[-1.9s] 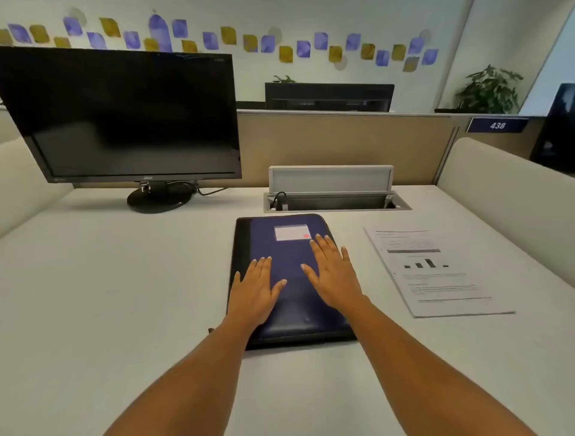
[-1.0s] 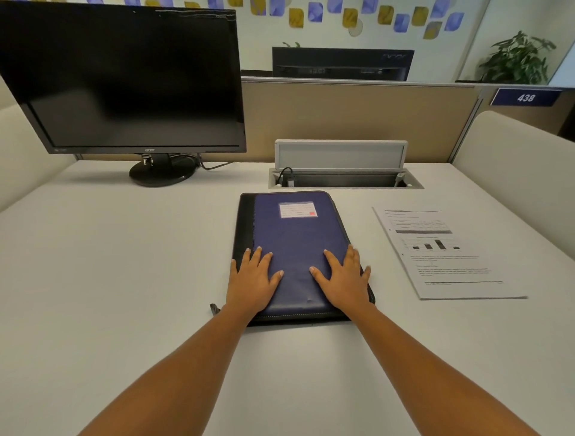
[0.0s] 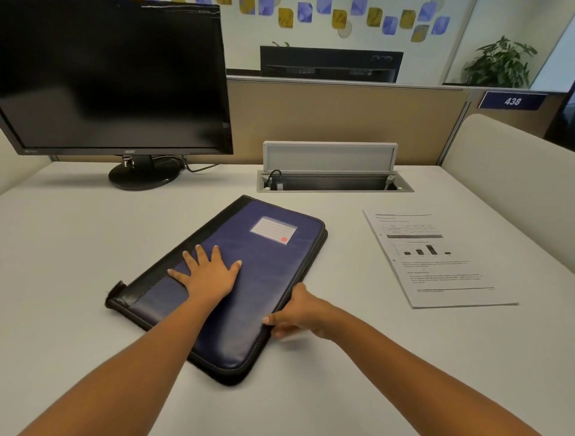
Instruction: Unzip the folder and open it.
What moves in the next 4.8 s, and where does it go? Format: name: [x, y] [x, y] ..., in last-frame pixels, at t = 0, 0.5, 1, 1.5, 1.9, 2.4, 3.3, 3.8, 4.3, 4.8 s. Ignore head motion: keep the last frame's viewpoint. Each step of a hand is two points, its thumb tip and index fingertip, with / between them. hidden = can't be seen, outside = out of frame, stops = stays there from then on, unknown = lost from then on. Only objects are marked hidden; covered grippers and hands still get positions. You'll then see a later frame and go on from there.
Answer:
blue zippered folder: [229, 274] [219, 274] [223, 281] [220, 287] [210, 286] stops
left hand: [239, 259]/[215, 244] [250, 263]/[220, 244] [260, 285]/[233, 249] [237, 280]/[227, 256] [262, 266]/[252, 244] [273, 257]/[260, 235] [273, 256]/[258, 233] [273, 256]/[258, 233] [273, 256]/[258, 233] [270, 259]/[257, 239]
right hand: [264, 322]/[279, 295] [291, 275]/[298, 272] [315, 249]/[330, 245] [328, 267]/[333, 278] [321, 275]/[327, 282] [306, 232]/[306, 223] [304, 227]/[300, 230] [312, 245]/[307, 247] [325, 271]/[321, 272] [333, 296]/[328, 293]

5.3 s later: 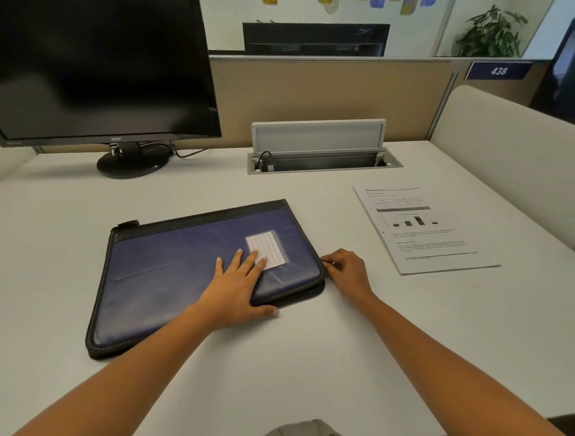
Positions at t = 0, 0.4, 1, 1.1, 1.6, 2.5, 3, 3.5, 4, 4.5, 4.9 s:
blue zippered folder: [205, 265] [205, 266] [213, 261] [213, 261] [218, 257] [238, 255] [251, 253] [253, 247] [252, 240] [259, 236] [268, 230]
left hand: [279, 306]/[264, 255] [274, 296]/[264, 258] [286, 281]/[271, 249] [287, 283]/[272, 249] [287, 268]/[272, 252] [282, 287]/[269, 250] [292, 300]/[272, 257] [294, 283]/[271, 256] [298, 265]/[273, 260] [285, 294]/[275, 254] [288, 289]/[284, 253]
right hand: [323, 262]/[318, 259] [328, 272]/[325, 272] [333, 269]/[331, 268] [334, 266]/[332, 267] [339, 257]/[337, 258] [316, 262]/[316, 265] [335, 255]/[333, 256] [308, 277]/[306, 277] [290, 301]/[287, 299] [308, 288]/[306, 288] [336, 273]/[333, 273]

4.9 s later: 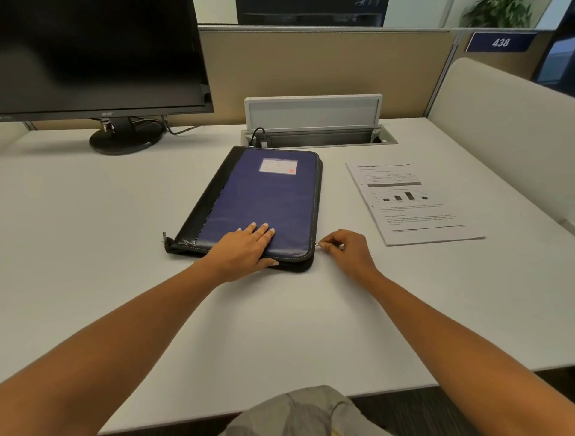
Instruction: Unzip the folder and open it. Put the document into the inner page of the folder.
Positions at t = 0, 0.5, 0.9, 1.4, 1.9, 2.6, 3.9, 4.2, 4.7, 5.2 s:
blue zippered folder: [257, 202] [262, 198] [266, 198] [267, 196] [269, 187] [239, 207] [200, 209] stops
left hand: [276, 259]/[273, 225] [294, 246]/[285, 219] [312, 238]/[294, 219] [316, 225]/[293, 230] [302, 178]/[289, 176] [190, 160]/[210, 180] [61, 260]/[74, 264] [72, 271]/[70, 280] [159, 236]/[137, 219] [177, 237]/[161, 226]
right hand: [323, 244]/[321, 244] [329, 250]/[328, 250] [320, 252]/[320, 251] [289, 255]/[288, 255] [243, 263]/[241, 261] [213, 280]/[210, 276] [273, 245]/[271, 242] stops

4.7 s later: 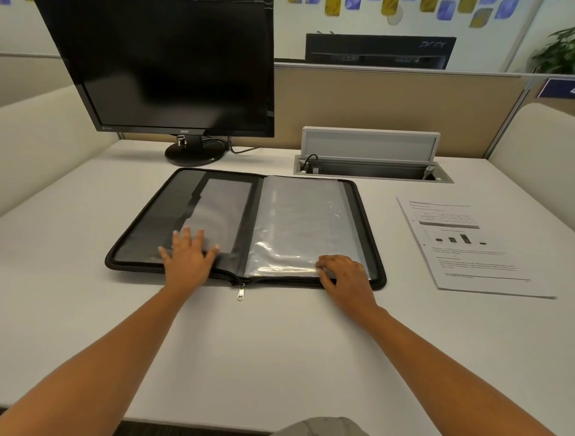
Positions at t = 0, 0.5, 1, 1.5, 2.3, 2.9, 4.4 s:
printed paper document: [462, 242] [462, 242] [462, 242] [466, 242] [456, 247] [391, 173] [364, 168]
left hand: [217, 244]/[200, 226] [231, 248]/[217, 236] [367, 236]/[361, 229] [448, 239]/[430, 240] [429, 249]/[419, 246] [353, 190]/[352, 184] [296, 251]/[292, 227]
right hand: [321, 270]/[316, 265] [321, 273]/[318, 266] [400, 268]/[396, 263] [489, 256]/[505, 249] [490, 256]/[507, 255] [428, 202]/[429, 198] [386, 195]/[390, 190]

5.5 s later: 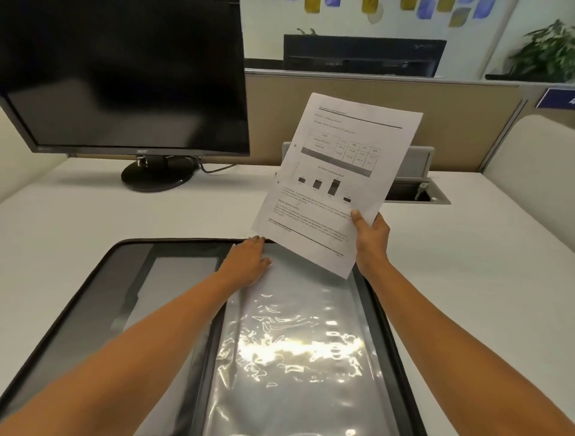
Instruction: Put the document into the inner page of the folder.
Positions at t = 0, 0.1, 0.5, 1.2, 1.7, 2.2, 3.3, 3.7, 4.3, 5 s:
blue zippered folder: [216, 337] [215, 334] [218, 321] [218, 305] [220, 302] [220, 302] [216, 305] [219, 303] [216, 305] [214, 305]
printed paper document: [331, 182] [330, 178] [324, 173] [320, 154] [295, 154] [295, 172] [299, 209] [299, 199] [298, 196] [291, 203]
left hand: [270, 256]/[264, 236] [272, 253]/[266, 241] [268, 245]/[267, 244] [283, 245]/[282, 244] [289, 247]/[289, 245] [290, 241]/[290, 240] [250, 242]/[249, 244] [248, 240]/[248, 242] [245, 249]/[244, 237] [239, 228]/[239, 225]
right hand: [353, 208]/[356, 202] [351, 203]/[354, 198] [341, 198]/[344, 194] [330, 180]/[334, 176] [309, 180]/[312, 175] [312, 193]/[314, 189] [320, 219]/[319, 210] [319, 214]/[319, 206] [317, 211]/[316, 202] [312, 214]/[311, 206]

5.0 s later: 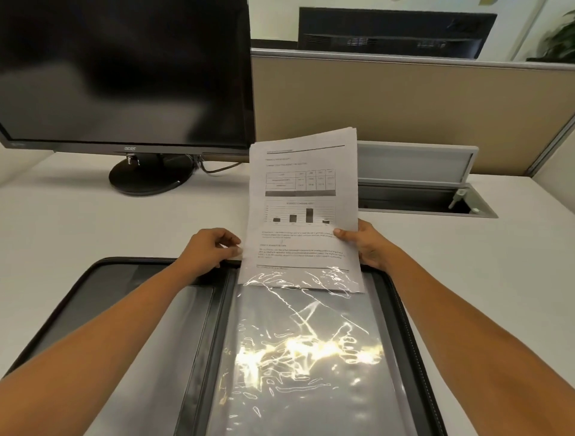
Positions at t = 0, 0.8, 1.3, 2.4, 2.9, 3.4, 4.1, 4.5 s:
printed paper document: [304, 216] [301, 236] [303, 260] [298, 310] [298, 312] [299, 322] [302, 366] [302, 374]
left hand: [241, 249]/[240, 243] [249, 267]/[249, 253] [258, 244]/[256, 241] [248, 237]/[246, 236] [253, 228]/[254, 225] [255, 231]/[256, 232] [263, 246]/[253, 261] [262, 255]/[253, 260]
right hand: [330, 231]/[328, 220] [332, 228]/[328, 218] [337, 237]/[333, 230] [341, 241]/[334, 237] [339, 220]/[344, 223] [337, 228]/[334, 230] [316, 248]/[324, 264] [301, 257]/[318, 265]

